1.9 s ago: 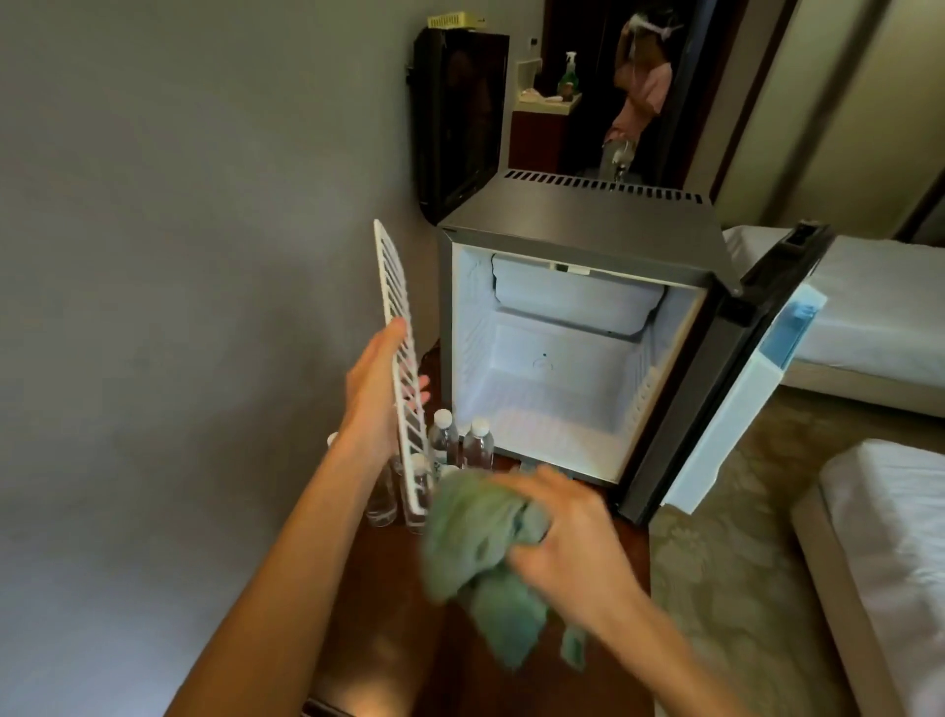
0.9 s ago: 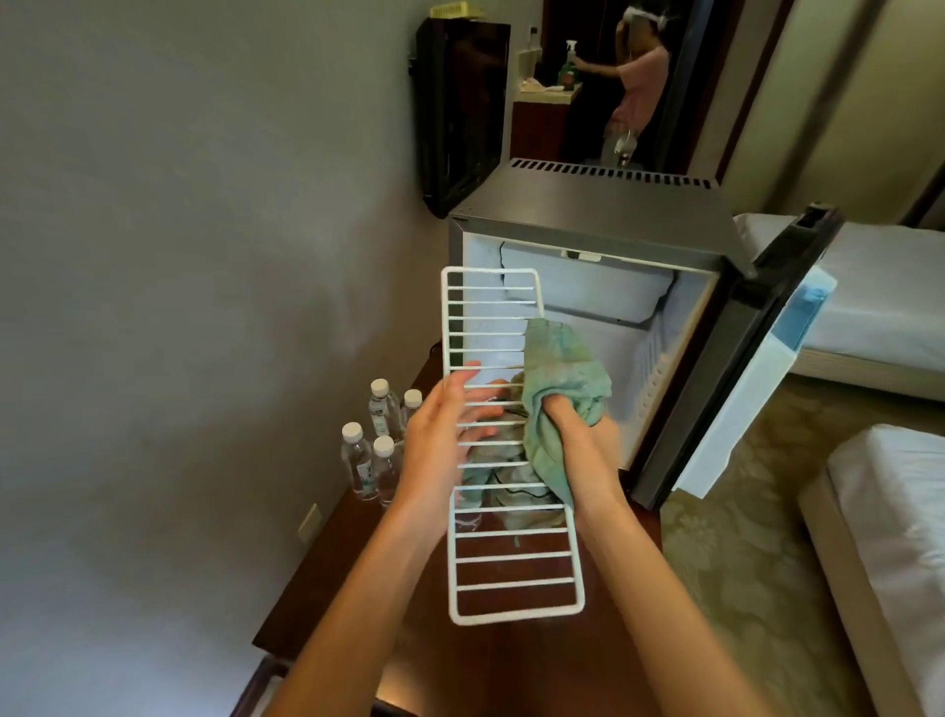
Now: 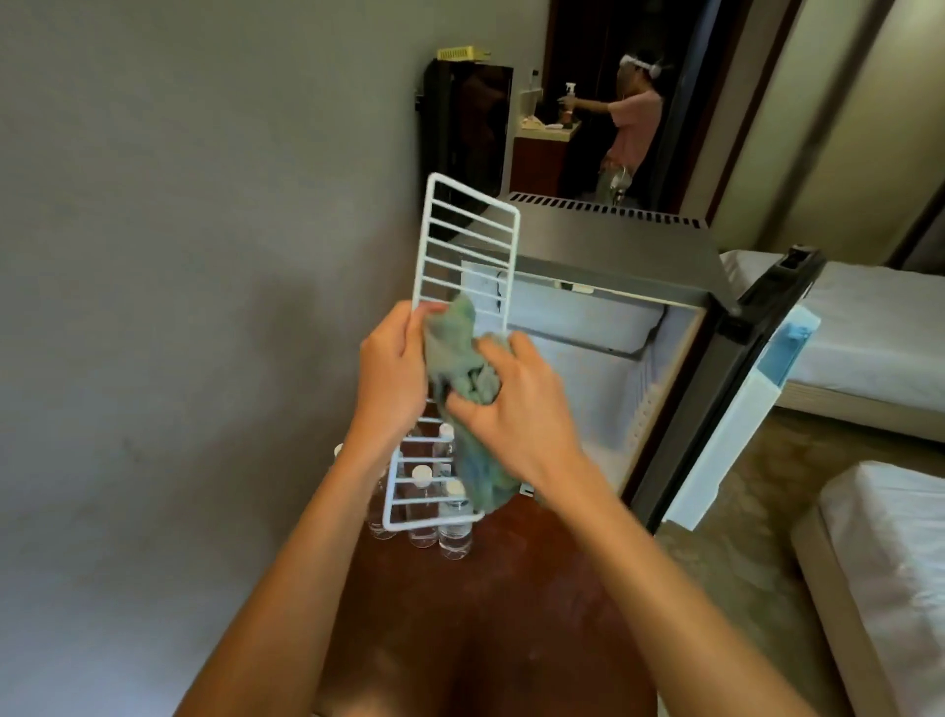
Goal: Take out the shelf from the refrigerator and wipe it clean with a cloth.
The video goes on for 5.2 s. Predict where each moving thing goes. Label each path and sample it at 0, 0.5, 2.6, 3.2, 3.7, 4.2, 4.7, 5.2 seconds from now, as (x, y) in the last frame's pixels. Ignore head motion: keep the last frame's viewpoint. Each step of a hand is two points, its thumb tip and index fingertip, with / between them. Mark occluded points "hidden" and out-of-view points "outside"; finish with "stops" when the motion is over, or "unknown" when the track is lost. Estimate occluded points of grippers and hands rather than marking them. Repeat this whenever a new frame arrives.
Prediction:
white wire shelf: (450, 318) (459, 298) (465, 490) (404, 353) (456, 415) (429, 350) (500, 440) (443, 349)
green cloth: (465, 384) (461, 403) (543, 302) (402, 493) (538, 254) (430, 498) (606, 247) (452, 525)
left hand: (421, 311)/(446, 323) (423, 315)/(447, 326) (474, 408)/(526, 408) (381, 302)/(432, 307) (466, 342)/(500, 330) (411, 301)/(457, 326) (514, 414)/(542, 384) (448, 303)/(454, 317)
right hand: (441, 391)/(461, 347) (452, 368)/(465, 310) (556, 283)/(587, 250) (398, 525)/(412, 438) (540, 210)/(557, 175) (418, 516)/(430, 454) (611, 205)/(624, 191) (435, 532)/(435, 478)

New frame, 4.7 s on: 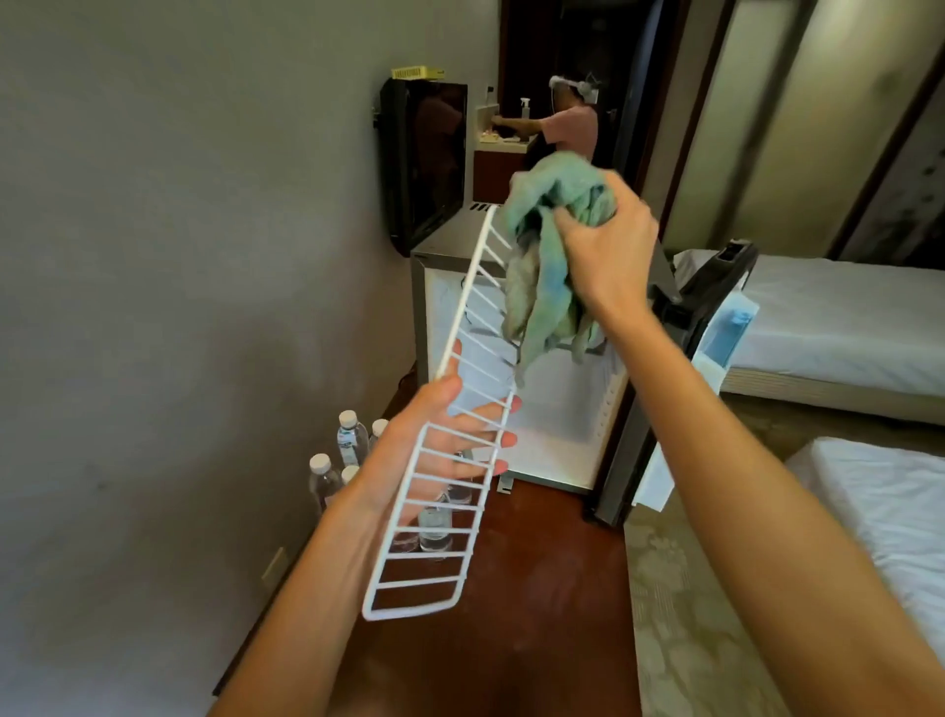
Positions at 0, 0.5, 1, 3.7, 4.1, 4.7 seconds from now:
white wire shelf: (461, 421) (407, 350) (455, 463) hidden (346, 685) (333, 667)
green cloth: (549, 244) (424, 510) (509, 285) (447, 658) (383, 643) (408, 613)
left hand: (470, 395)/(497, 369) (408, 303)/(417, 319) (478, 384)/(489, 387) unknown
right hand: (550, 206)/(562, 193) (408, 517)/(406, 468) (515, 252)/(525, 228) (447, 638)/(444, 604) (383, 633)/(377, 595) (421, 630)/(410, 578)

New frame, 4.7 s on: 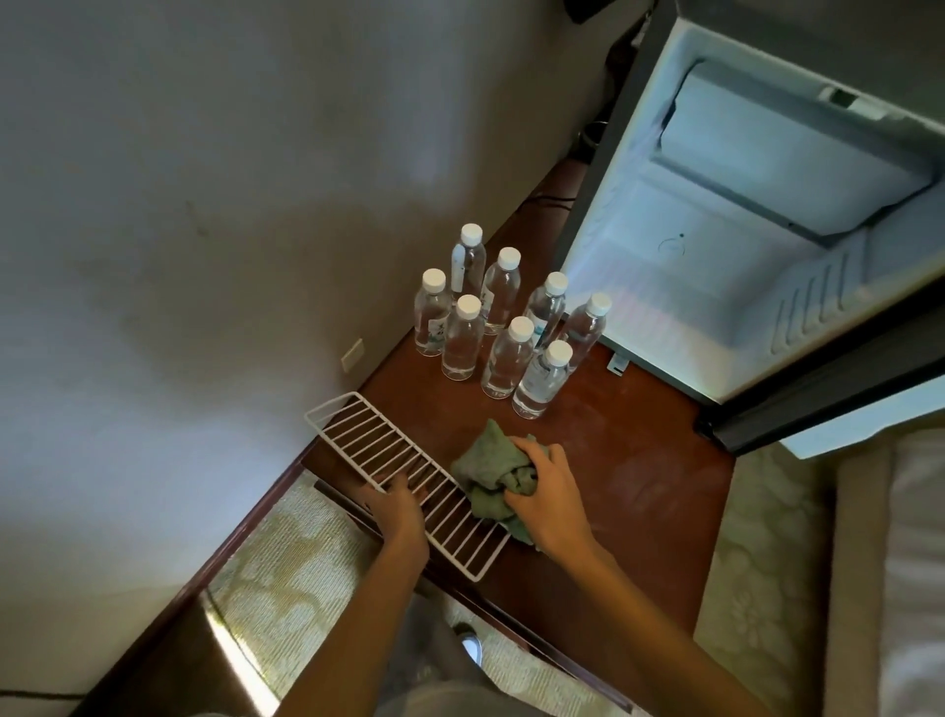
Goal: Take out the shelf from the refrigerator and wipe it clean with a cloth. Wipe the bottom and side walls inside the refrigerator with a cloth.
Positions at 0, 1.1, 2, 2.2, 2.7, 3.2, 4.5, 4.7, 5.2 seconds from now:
white wire shelf: (409, 480) (463, 489) (451, 453) (451, 453) hidden hidden hidden hidden hidden
green cloth: (498, 470) (538, 481) (691, 408) (699, 402) (683, 362) (709, 352) (703, 337) (712, 319) (689, 327)
left hand: (405, 477)/(380, 475) (449, 480)/(455, 490) (649, 393)/(661, 394) (645, 389)/(655, 380) (643, 387)/(652, 353) (672, 386)/(686, 371) (621, 381)/(646, 357) (623, 381)/(646, 358) (629, 371)/(649, 352)
right hand: (508, 491)/(507, 438) (549, 506)/(554, 448) (704, 412)/(736, 384) (711, 419)/(729, 380) (669, 380)/(707, 356) (690, 373)/(725, 351) (694, 341)/(724, 308) (702, 307)/(735, 293) (670, 328)/(688, 304)

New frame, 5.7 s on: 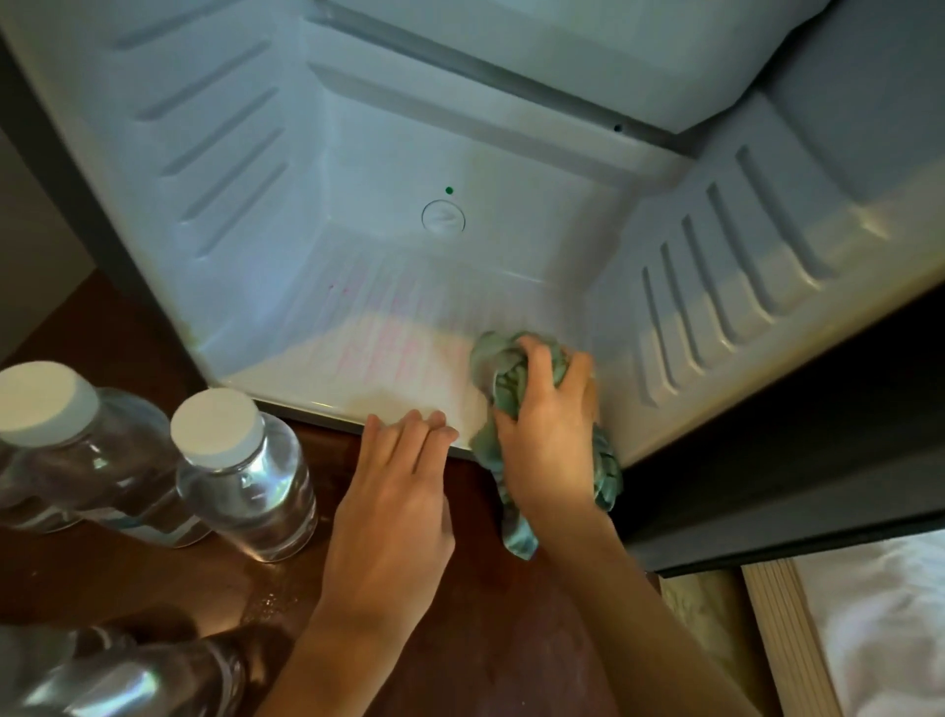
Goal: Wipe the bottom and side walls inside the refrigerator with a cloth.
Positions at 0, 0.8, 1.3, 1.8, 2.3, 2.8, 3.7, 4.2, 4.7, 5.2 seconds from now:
green cloth: (520, 407) (526, 415) (547, 328) (503, 423) (495, 314) (459, 395) (449, 331) (411, 372) (395, 271) (362, 370)
left hand: (426, 500)/(451, 439) (429, 487)/(448, 441) (425, 489)/(441, 444) (430, 489)/(444, 459) (421, 488)/(448, 450) (418, 478)/(436, 461) (414, 490)/(431, 489) (420, 495)/(428, 504) (433, 531)/(439, 517) (425, 531)/(429, 533)
right hand: (499, 407)/(519, 343) (511, 428)/(534, 363) (532, 310)/(569, 271) (474, 408)/(496, 346) (454, 297)/(488, 250) (435, 410)/(443, 348) (421, 304)/(414, 260) (396, 391)/(366, 350) (363, 256)/(359, 212) (350, 393)/(313, 356)

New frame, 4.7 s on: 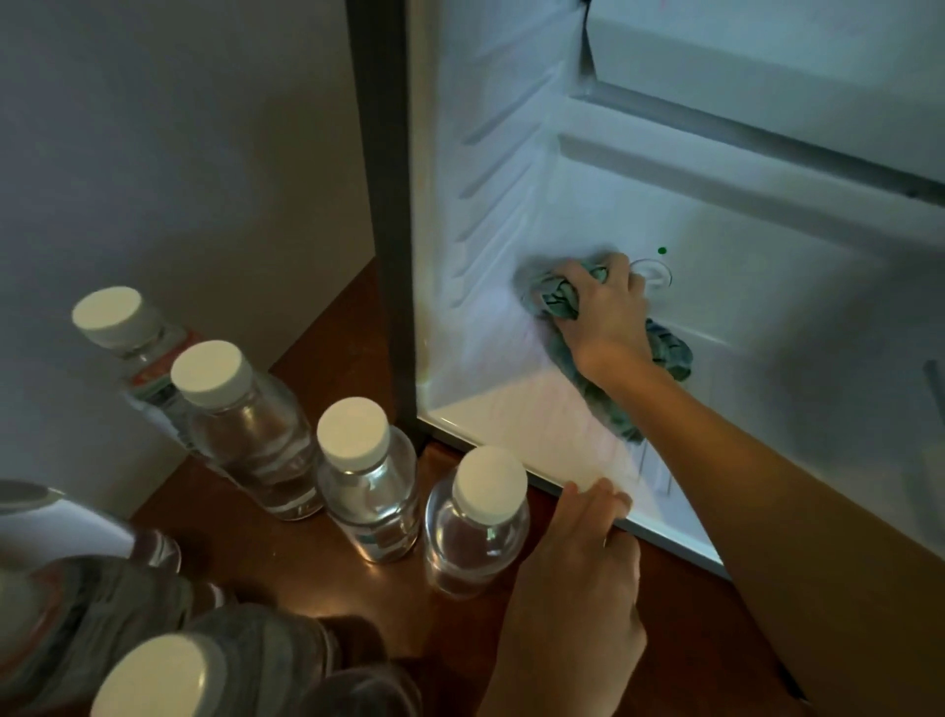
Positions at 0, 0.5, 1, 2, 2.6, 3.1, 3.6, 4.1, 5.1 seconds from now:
green cloth: (583, 325) (553, 425) (559, 340) (555, 328) (518, 420) (525, 390) (548, 338) (549, 416) (639, 363)
left hand: (611, 616)/(627, 606) (605, 615)/(619, 623) (604, 614)/(621, 611) (617, 636)/(624, 625) (636, 656)/(640, 620) (625, 598)/(635, 594) (617, 589)/(628, 603) (616, 625)/(633, 610) (607, 583)/(631, 596)
right hand: (555, 308)/(557, 266) (536, 444)/(510, 404) (533, 315)/(518, 281) (541, 295)/(530, 271) (501, 438)/(468, 388) (506, 389)/(479, 337) (542, 312)/(523, 271) (508, 440)/(498, 383) (614, 320)/(634, 305)

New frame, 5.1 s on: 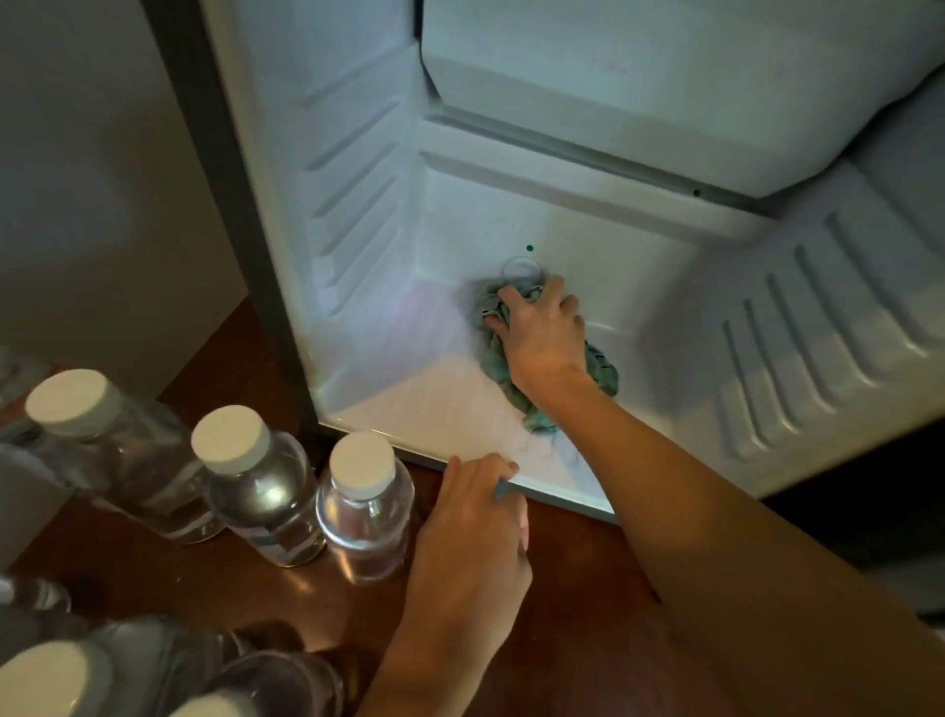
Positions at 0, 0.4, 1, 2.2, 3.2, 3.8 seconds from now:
green cloth: (524, 347) (609, 413) (558, 482) (560, 353) (571, 342) (529, 389)
left hand: (505, 542)/(519, 547) (511, 533)/(527, 540) (516, 502)/(530, 484) (541, 556)/(557, 496) (498, 549)/(521, 535) (481, 538)/(497, 519)
right hand: (498, 312)/(515, 297) (607, 365)/(631, 351) (535, 476)/(544, 433) (540, 370)/(562, 330) (568, 347)/(586, 330) (527, 400)/(536, 377)

